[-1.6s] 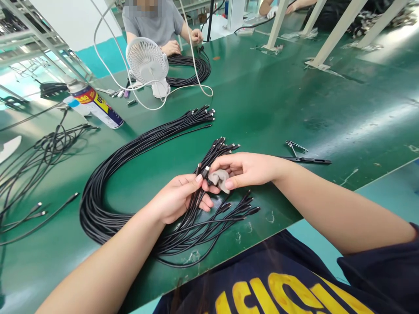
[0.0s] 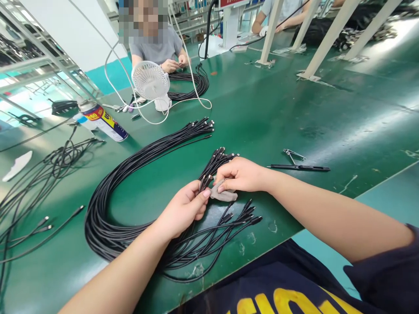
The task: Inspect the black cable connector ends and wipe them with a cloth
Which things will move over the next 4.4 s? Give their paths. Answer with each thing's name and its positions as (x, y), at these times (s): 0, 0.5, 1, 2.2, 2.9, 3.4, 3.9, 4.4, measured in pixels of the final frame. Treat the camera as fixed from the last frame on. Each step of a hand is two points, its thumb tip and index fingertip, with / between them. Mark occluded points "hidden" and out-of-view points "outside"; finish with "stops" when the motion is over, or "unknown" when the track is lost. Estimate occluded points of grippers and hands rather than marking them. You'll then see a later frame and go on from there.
small grey cloth: (223, 194) (223, 191) (225, 190) (224, 194) (225, 201) (225, 202) (229, 202) (231, 195)
left hand: (216, 190)/(206, 196) (213, 190)/(209, 195) (216, 190)/(212, 199) (213, 192)/(212, 197) (216, 200)/(198, 196) stops
right hand: (217, 190)/(217, 191) (216, 186)/(221, 185) (216, 181)/(220, 184) (212, 194)/(213, 191) (215, 195)/(215, 198) (216, 197)/(230, 194) (218, 198)/(241, 189) (223, 184)/(246, 184)

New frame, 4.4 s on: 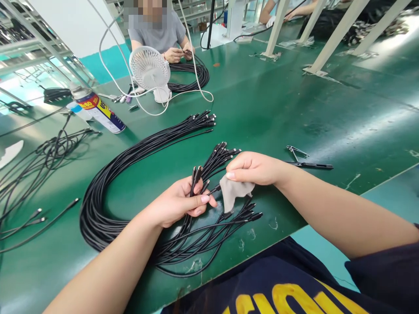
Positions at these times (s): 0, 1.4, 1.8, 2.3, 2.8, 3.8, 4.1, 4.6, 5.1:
small grey cloth: (233, 191) (211, 186) (212, 185) (214, 192) (214, 193) (213, 181) (214, 183) (220, 158) (214, 182)
left hand: (215, 198)/(196, 193) (220, 204)/(211, 200) (219, 202)/(196, 199) (219, 205)/(210, 202) (216, 202)/(206, 201) (219, 196)/(200, 193) (220, 198)/(197, 193) (220, 197)/(193, 192) (222, 198)/(197, 194)
right hand: (226, 179)/(248, 179) (210, 189)/(212, 192) (212, 186)/(216, 186) (213, 198)/(207, 198) (214, 195)/(208, 196) (212, 183)/(218, 185) (217, 181)/(220, 187) (221, 161)/(222, 165) (214, 186)/(211, 187)

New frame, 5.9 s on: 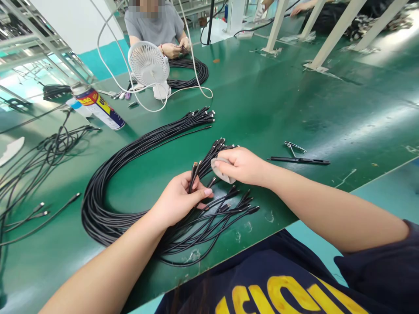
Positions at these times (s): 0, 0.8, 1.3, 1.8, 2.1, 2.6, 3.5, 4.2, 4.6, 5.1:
small grey cloth: (222, 170) (246, 128) (261, 125) stops
bunch of black cables: (187, 207) (187, 207) (224, 217) (206, 225) stops
bunch of black cables: (206, 162) (206, 162) (206, 162) (197, 177) (193, 179) (182, 170) (187, 172) (192, 178) (194, 184) (193, 183)
left hand: (216, 190)/(194, 189) (218, 190)/(199, 192) (222, 246)/(225, 203) unknown
right hand: (214, 165)/(227, 172) (242, 132)/(249, 137) (231, 160)/(216, 146) (207, 170)/(202, 168) (211, 167)/(200, 159) (225, 151)/(215, 141) (207, 172)/(196, 155) (214, 145)/(212, 154) (214, 147)/(214, 156) (215, 147)/(216, 155)

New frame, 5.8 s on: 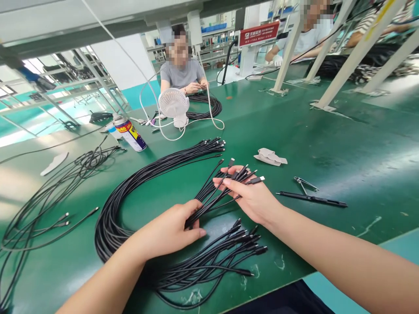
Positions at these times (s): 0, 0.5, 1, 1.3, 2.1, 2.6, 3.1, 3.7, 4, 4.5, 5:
bunch of black cables: (204, 208) (220, 202) (221, 201) (215, 205) (201, 194) (204, 192) stops
thin black hand tool: (303, 197) (303, 197) (303, 197) (285, 193) (228, 178) (220, 185) (220, 185) (220, 186) (220, 185) hidden hidden
left hand: (203, 228)/(201, 220) (234, 211)/(221, 219) (240, 197)/(236, 204) (232, 196)/(229, 204) (214, 187)/(216, 191) (217, 187)/(217, 194) (219, 188)/(216, 196) stops
right hand: (226, 178)/(233, 172) (247, 160)/(235, 156) (241, 166)/(226, 162) (279, 186)/(276, 184) (235, 178)/(228, 181) (226, 185)/(218, 186) (224, 185)/(219, 184) (227, 186)/(218, 185) (228, 186)/(218, 183) (229, 186)/(219, 183) (232, 186)/(221, 183)

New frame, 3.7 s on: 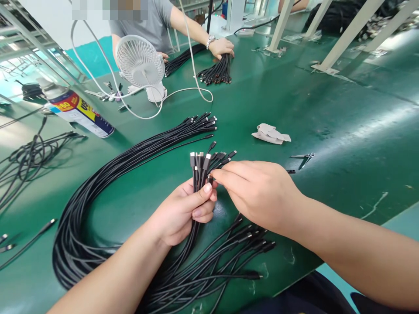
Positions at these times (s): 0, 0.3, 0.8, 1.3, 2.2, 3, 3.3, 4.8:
thin black hand tool: (216, 179) (216, 178) hidden hidden (234, 174) (223, 172) hidden hidden
left hand: (217, 186)/(213, 195) (217, 186)/(213, 193) (218, 185)/(213, 195) (219, 184)/(215, 192) (218, 184)/(215, 192) (219, 186)/(211, 190) (220, 186)/(208, 189) (222, 189)/(208, 188)
right hand: (227, 180)/(214, 178) (228, 180)/(213, 176) (230, 180)/(215, 175) (233, 179)/(217, 175) (224, 180)/(220, 182) (229, 171)/(220, 176) (224, 184)/(213, 184) (225, 186)/(212, 174)

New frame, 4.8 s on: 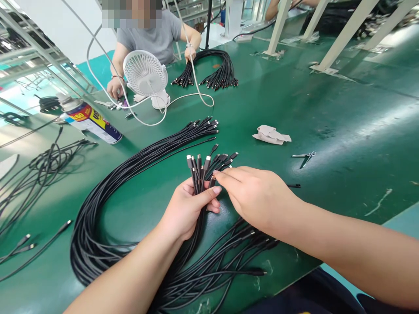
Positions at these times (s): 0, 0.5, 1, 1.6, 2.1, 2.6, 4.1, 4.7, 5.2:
bunch of black cables: (199, 195) (198, 195) (200, 195) (200, 196) (201, 196) (208, 198) (200, 193) (199, 194) (203, 199)
thin black hand tool: hidden hidden (234, 177) (235, 172) (229, 174) (240, 171) (224, 176) (235, 171) (245, 166)
left hand: (224, 188)/(211, 188) (223, 187)/(211, 187) (227, 190)/(211, 190) (226, 189)/(212, 191) (216, 179)/(216, 184) (225, 189)/(229, 193) (225, 188)/(215, 191) (224, 186)/(216, 186) (225, 198)/(224, 187)
right hand: (228, 186)/(215, 175) (230, 181)/(219, 176) (222, 178)/(221, 186) (225, 172)/(221, 179) (221, 174)/(226, 182) (225, 177)/(220, 178) (236, 180)/(227, 186) (231, 180)/(224, 186) (223, 170)/(223, 165)

